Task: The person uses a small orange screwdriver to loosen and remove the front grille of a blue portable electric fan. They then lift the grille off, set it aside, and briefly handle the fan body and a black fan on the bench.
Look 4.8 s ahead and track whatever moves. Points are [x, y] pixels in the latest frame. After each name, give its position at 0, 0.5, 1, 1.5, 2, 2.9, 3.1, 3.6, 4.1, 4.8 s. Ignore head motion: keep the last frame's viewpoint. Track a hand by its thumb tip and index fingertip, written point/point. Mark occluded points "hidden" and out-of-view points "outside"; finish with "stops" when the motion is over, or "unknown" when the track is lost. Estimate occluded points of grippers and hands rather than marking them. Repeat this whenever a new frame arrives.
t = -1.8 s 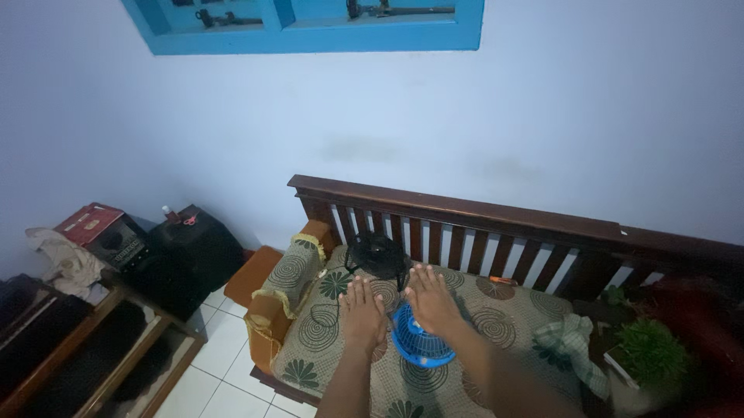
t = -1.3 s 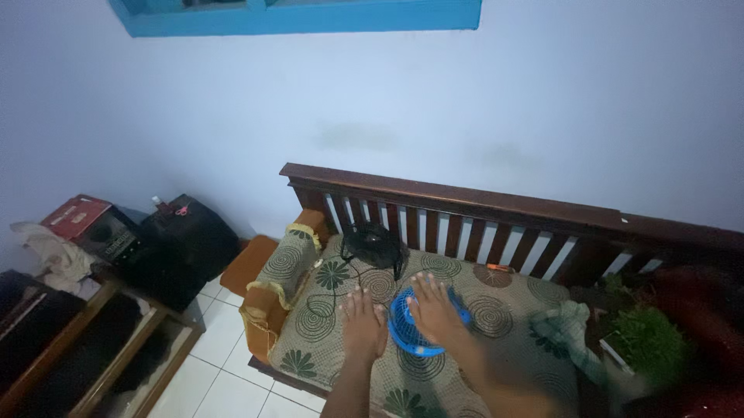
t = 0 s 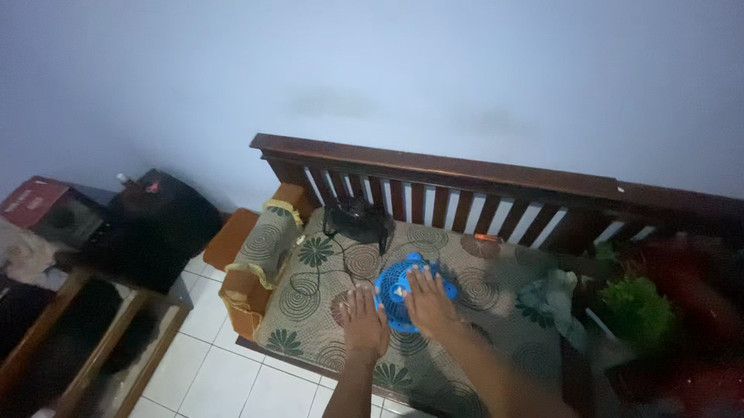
small orange screwdriver: [486, 237] [486, 237] [486, 237] [486, 237] [486, 237] [474, 252] [472, 254] [457, 267] [463, 261] [464, 273]
left hand: [381, 306]/[365, 285] [409, 276]/[397, 262] [423, 259]/[413, 245] [426, 262]/[416, 252] [426, 268]/[414, 260] [426, 277]/[416, 266] [427, 269]/[416, 257] [423, 277]/[411, 264] [418, 301]/[414, 276] [421, 300]/[414, 276]
right hand: [406, 294]/[412, 271] [433, 263]/[438, 252] [433, 258]/[442, 249] [437, 279]/[445, 266] [460, 256]/[466, 241] [474, 255]/[480, 252] [470, 255]/[476, 253] [453, 268]/[457, 269] [453, 259]/[463, 253] [453, 273]/[463, 265]

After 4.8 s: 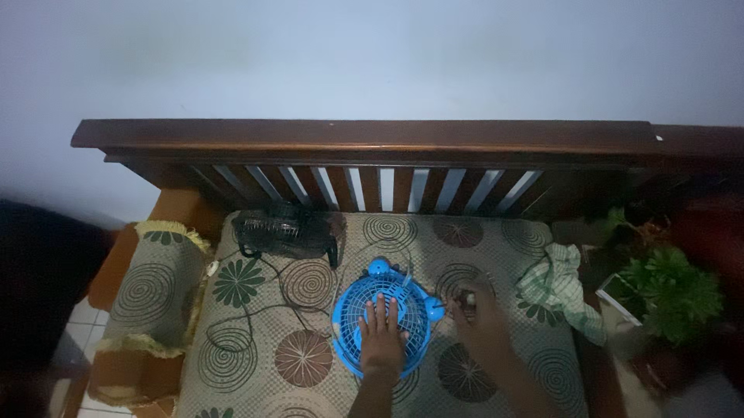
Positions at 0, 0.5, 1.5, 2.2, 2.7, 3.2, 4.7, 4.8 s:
small orange screwdriver: [467, 302] [451, 298] [455, 293] [446, 295] [449, 290] [453, 294] [453, 288] [453, 288]
right hand: [453, 305]/[464, 288] [437, 304]/[450, 296] [436, 298]/[439, 300] [436, 301]/[438, 282] [435, 299]/[449, 276] [436, 301]/[448, 290] [447, 298]/[443, 281] [442, 302]/[443, 281]

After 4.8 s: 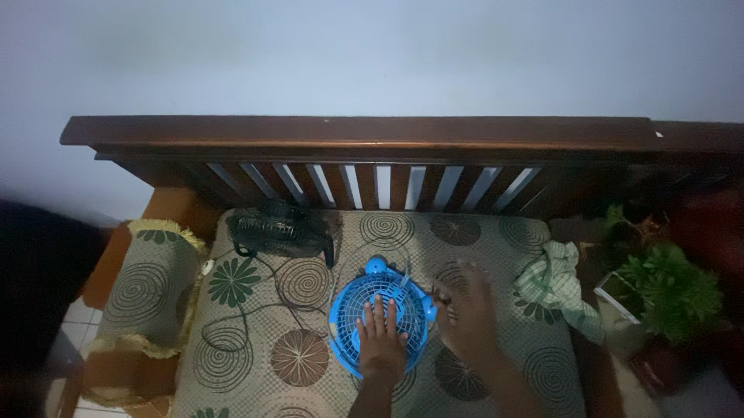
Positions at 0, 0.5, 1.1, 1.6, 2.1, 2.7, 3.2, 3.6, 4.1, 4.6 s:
right hand: [438, 303]/[439, 282] [441, 299]/[441, 270] [456, 304]/[448, 270] [448, 298]/[446, 271] [447, 301]/[441, 279] [450, 299]/[444, 275] [444, 287]/[448, 276] [439, 297]/[439, 275] [444, 306]/[445, 277] [439, 305]/[439, 278]

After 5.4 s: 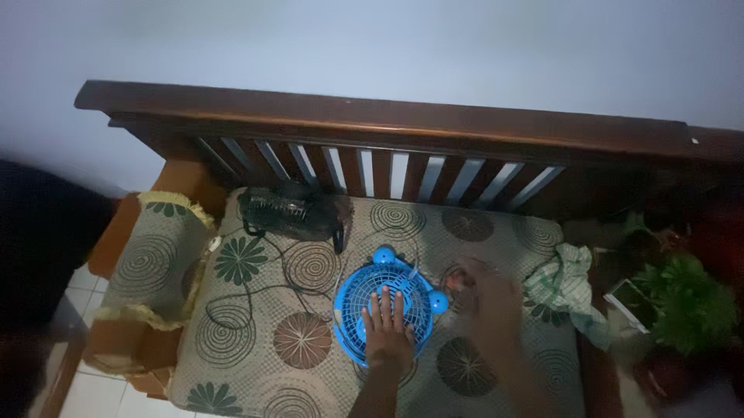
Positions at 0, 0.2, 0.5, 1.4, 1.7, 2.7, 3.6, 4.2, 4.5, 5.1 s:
small orange screwdriver: [457, 281] [442, 252] [404, 241] [388, 240] [391, 242] [390, 244] [381, 240] [382, 241] [383, 241] [384, 235]
right hand: [457, 287]/[467, 262] [451, 262]/[457, 236] [417, 247]/[410, 219] [392, 244]/[389, 223] [396, 243]/[391, 222] [396, 250]/[388, 228] [379, 240]/[374, 225] [386, 237]/[375, 220] [384, 246]/[374, 229] [381, 238]/[381, 212]

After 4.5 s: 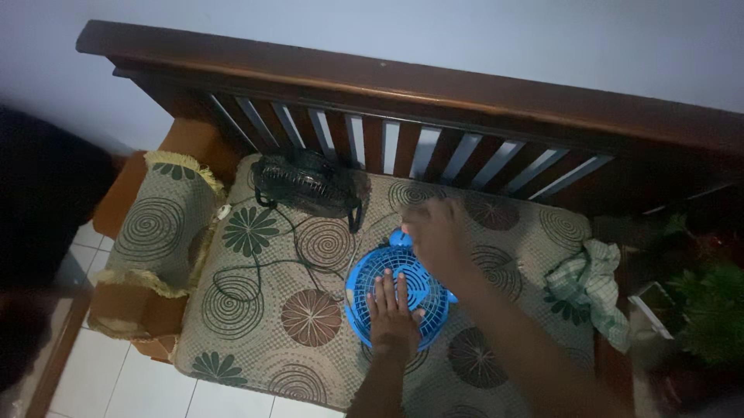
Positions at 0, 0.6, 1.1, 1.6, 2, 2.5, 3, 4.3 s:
right hand: [407, 231]/[398, 213] [405, 223]/[408, 194] [417, 229]/[402, 202] [408, 218]/[404, 196] [411, 227]/[400, 200] [397, 223]/[405, 210] [401, 229]/[403, 191] [398, 234]/[408, 207]

